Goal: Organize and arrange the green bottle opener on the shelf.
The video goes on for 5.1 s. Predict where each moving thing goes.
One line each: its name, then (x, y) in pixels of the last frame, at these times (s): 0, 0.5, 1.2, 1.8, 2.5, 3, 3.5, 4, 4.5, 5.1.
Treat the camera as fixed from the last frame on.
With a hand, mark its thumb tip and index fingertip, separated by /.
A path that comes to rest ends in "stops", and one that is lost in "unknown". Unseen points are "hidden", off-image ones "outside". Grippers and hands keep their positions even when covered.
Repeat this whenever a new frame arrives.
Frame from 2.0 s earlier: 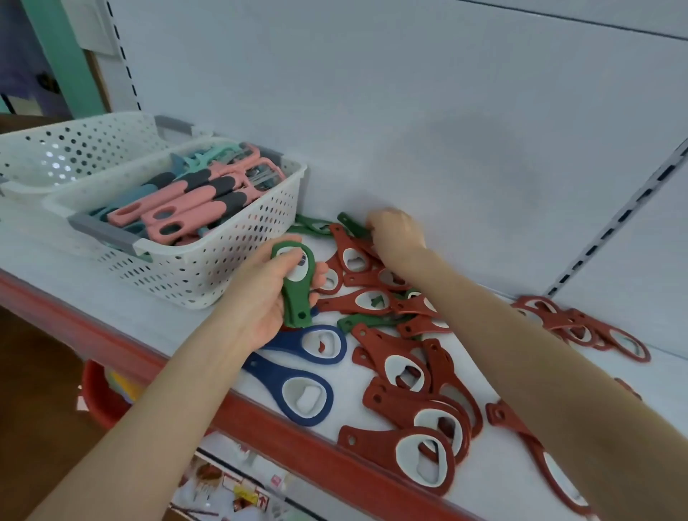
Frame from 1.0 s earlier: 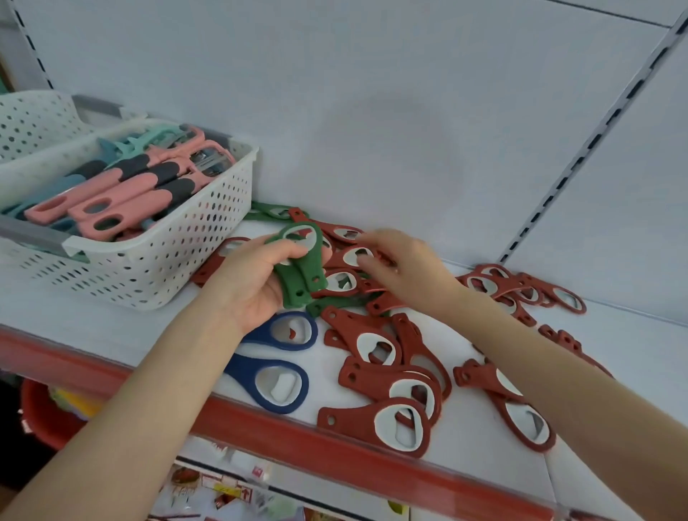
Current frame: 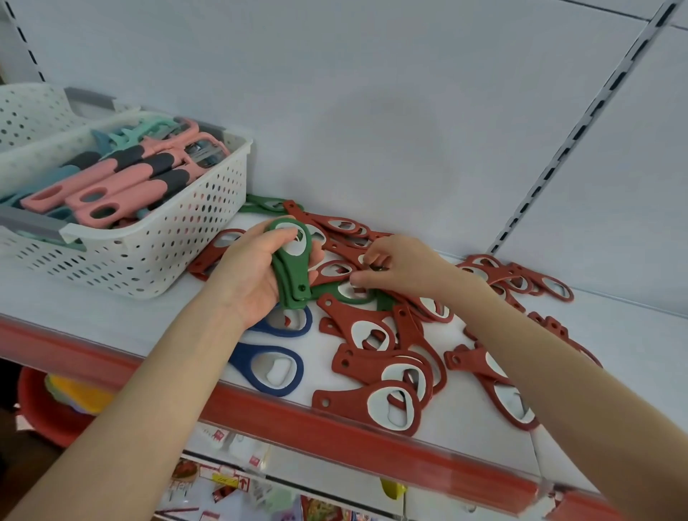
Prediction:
stack of green bottle openers: (290, 261) (301, 259) (320, 264) (352, 278) (309, 277) (291, 276) (242, 272) (241, 271) (242, 275) (230, 285)
green bottle opener: (346, 291) (346, 291) (346, 291) (346, 291) (383, 262) (294, 262) hidden hidden hidden hidden
green bottle opener: (385, 301) (385, 301) (428, 286) (389, 272) (340, 282) hidden hidden hidden hidden hidden
green bottle opener: (265, 203) (265, 203) (265, 203) (265, 203) (265, 203) (265, 203) (265, 203) (271, 215) (285, 223) (233, 254)
left hand: (298, 228)/(309, 218) (309, 226)/(320, 218) (330, 232)/(340, 226) (352, 217)/(369, 221) (307, 217)/(317, 221) (299, 227)/(311, 225) (243, 245)/(250, 226) (243, 247)/(248, 228) (216, 215)/(253, 227) (232, 252)/(249, 241)
right hand: (348, 275)/(362, 262) (411, 265)/(410, 254) (393, 258)/(403, 228) (352, 225)/(350, 220) (392, 238)/(395, 238) (287, 215)/(287, 226) (285, 219)/(306, 237) (266, 217)/(279, 200) (287, 210)/(278, 203) (259, 230)/(284, 231)

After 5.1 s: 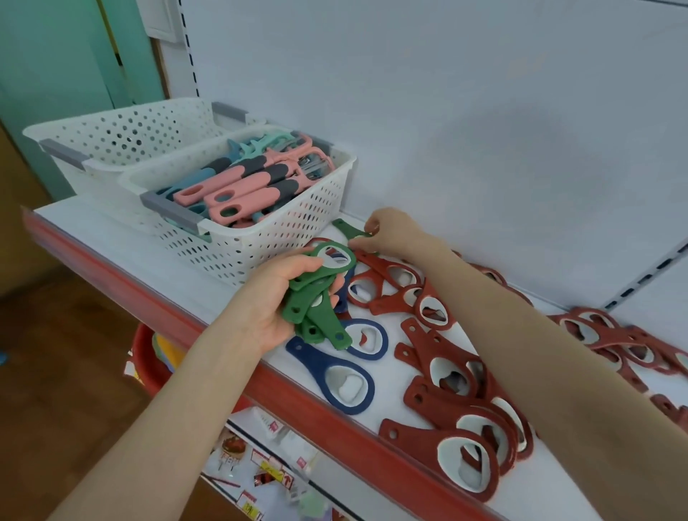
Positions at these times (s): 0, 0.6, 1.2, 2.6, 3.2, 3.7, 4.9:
stack of green bottle openers: (317, 292) (326, 298) (476, 372) outside outside outside outside
green bottle opener: (349, 230) (372, 262) (502, 340) hidden hidden hidden hidden
left hand: (325, 262)/(341, 253) (332, 224)/(366, 249) (520, 320)/(539, 332) outside outside outside outside
right hand: (348, 242)/(370, 246) (373, 244)/(369, 250) (501, 298)/(498, 298) outside outside outside outside

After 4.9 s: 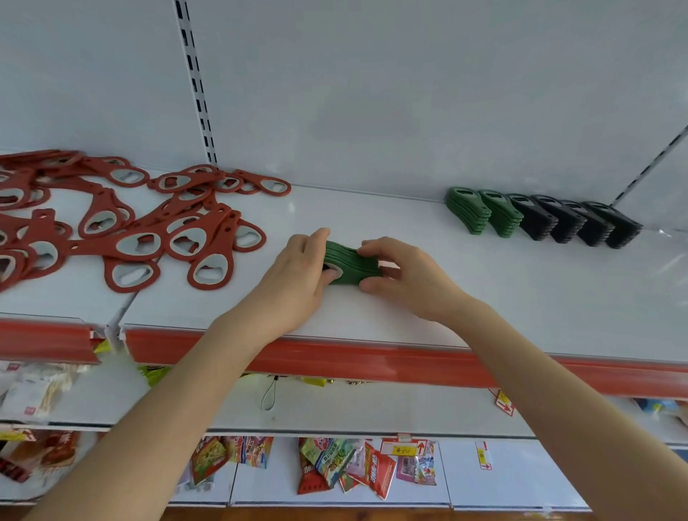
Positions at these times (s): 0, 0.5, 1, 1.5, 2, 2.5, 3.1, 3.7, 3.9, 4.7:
stack of green bottle openers: (349, 263) (348, 263) (348, 239) (374, 248) (404, 240) (431, 234) (437, 210) (436, 201) stops
left hand: (339, 264)/(327, 220) (336, 263)/(331, 234) (329, 195)/(342, 207) (362, 205)/(371, 195) (403, 203)/(409, 195) (403, 202)/(409, 211) (376, 245)/(365, 234) stops
right hand: (360, 281)/(353, 250) (355, 281)/(347, 242) (367, 265)/(352, 264) (377, 258)/(380, 233) (405, 257)/(417, 233) (435, 254)/(448, 237) (447, 227)/(460, 219) (440, 225)/(463, 221) (441, 224)/(463, 220) (441, 224)/(456, 220)

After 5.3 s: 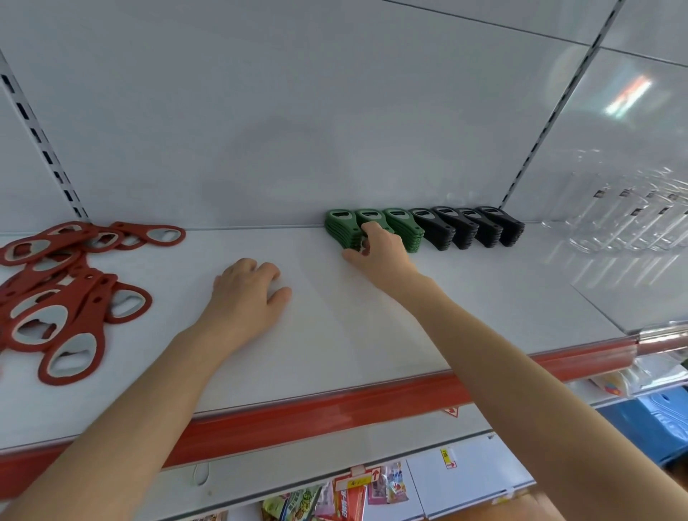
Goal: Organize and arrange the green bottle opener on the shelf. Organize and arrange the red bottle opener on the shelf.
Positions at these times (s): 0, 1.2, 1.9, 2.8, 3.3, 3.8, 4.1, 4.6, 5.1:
stack of red bottle openers: hidden hidden (49, 288) outside outside outside outside outside outside
red bottle opener: hidden (41, 372) (41, 372) (41, 372) (41, 372) (57, 365) outside outside hidden
left hand: (286, 285)/(275, 271) outside outside outside outside outside outside outside outside
right hand: (346, 251)/(365, 248) (18, 291)/(43, 265) (62, 263)/(56, 265) outside outside (17, 361)/(56, 327) outside outside outside

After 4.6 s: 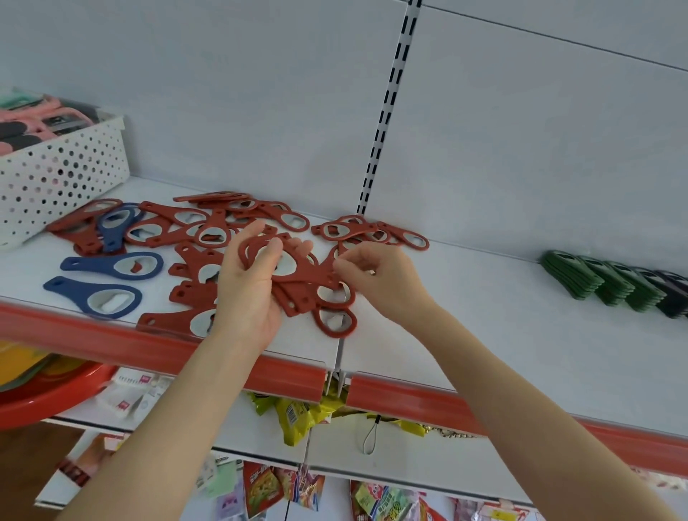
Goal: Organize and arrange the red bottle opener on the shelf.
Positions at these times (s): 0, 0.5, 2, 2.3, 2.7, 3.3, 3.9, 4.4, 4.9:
stack of red bottle openers: (284, 273) (273, 282) (266, 281) (259, 284) (264, 291) (300, 288) (289, 288) (305, 288) (312, 280)
red bottle opener: (334, 319) (334, 319) (334, 319) (336, 309) (346, 274) (305, 240) (287, 264) hidden hidden
left hand: (279, 239)/(272, 218) (275, 219)/(280, 230) (260, 237)/(251, 229) (247, 246)/(242, 233) (249, 217)/(267, 236) (279, 224)/(311, 237) (272, 226)/(290, 230) (280, 228)/(314, 245) (313, 233)/(293, 229)
right hand: (334, 262)/(332, 271) (367, 261)/(363, 251) (323, 270)/(333, 282) (322, 315)/(340, 291) (352, 258)/(351, 253) (337, 237)/(349, 230) (344, 291)/(344, 268) (330, 235)/(311, 227) (312, 274)/(312, 270)

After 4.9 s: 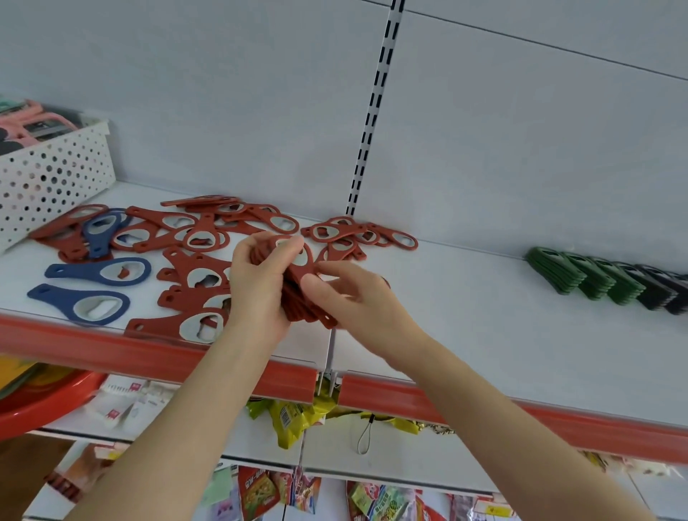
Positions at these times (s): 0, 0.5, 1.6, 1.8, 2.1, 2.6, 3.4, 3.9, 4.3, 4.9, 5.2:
stack of red bottle openers: (301, 281) (351, 269) (420, 312) (421, 316) (421, 315) (411, 310) (396, 303) (462, 290) (523, 279) (521, 266) (524, 268)
left hand: (302, 235)/(281, 232) (349, 234)/(332, 219) (415, 308)/(404, 268) (408, 311)/(406, 270) (406, 308)/(403, 267) (405, 297)/(408, 268) (382, 267)/(396, 264) (451, 249)/(463, 256) (491, 267)/(486, 264) (476, 317)/(455, 291) (477, 316)/(456, 291)
right hand: (300, 275)/(300, 271) (364, 281)/(353, 259) (436, 330)/(428, 280) (433, 331)/(426, 288) (434, 331)/(427, 291) (435, 336)/(425, 307) (385, 322)/(393, 289) (457, 309)/(469, 277) (522, 297)/(535, 272) (532, 283)/(538, 277) (535, 286)/(542, 283)

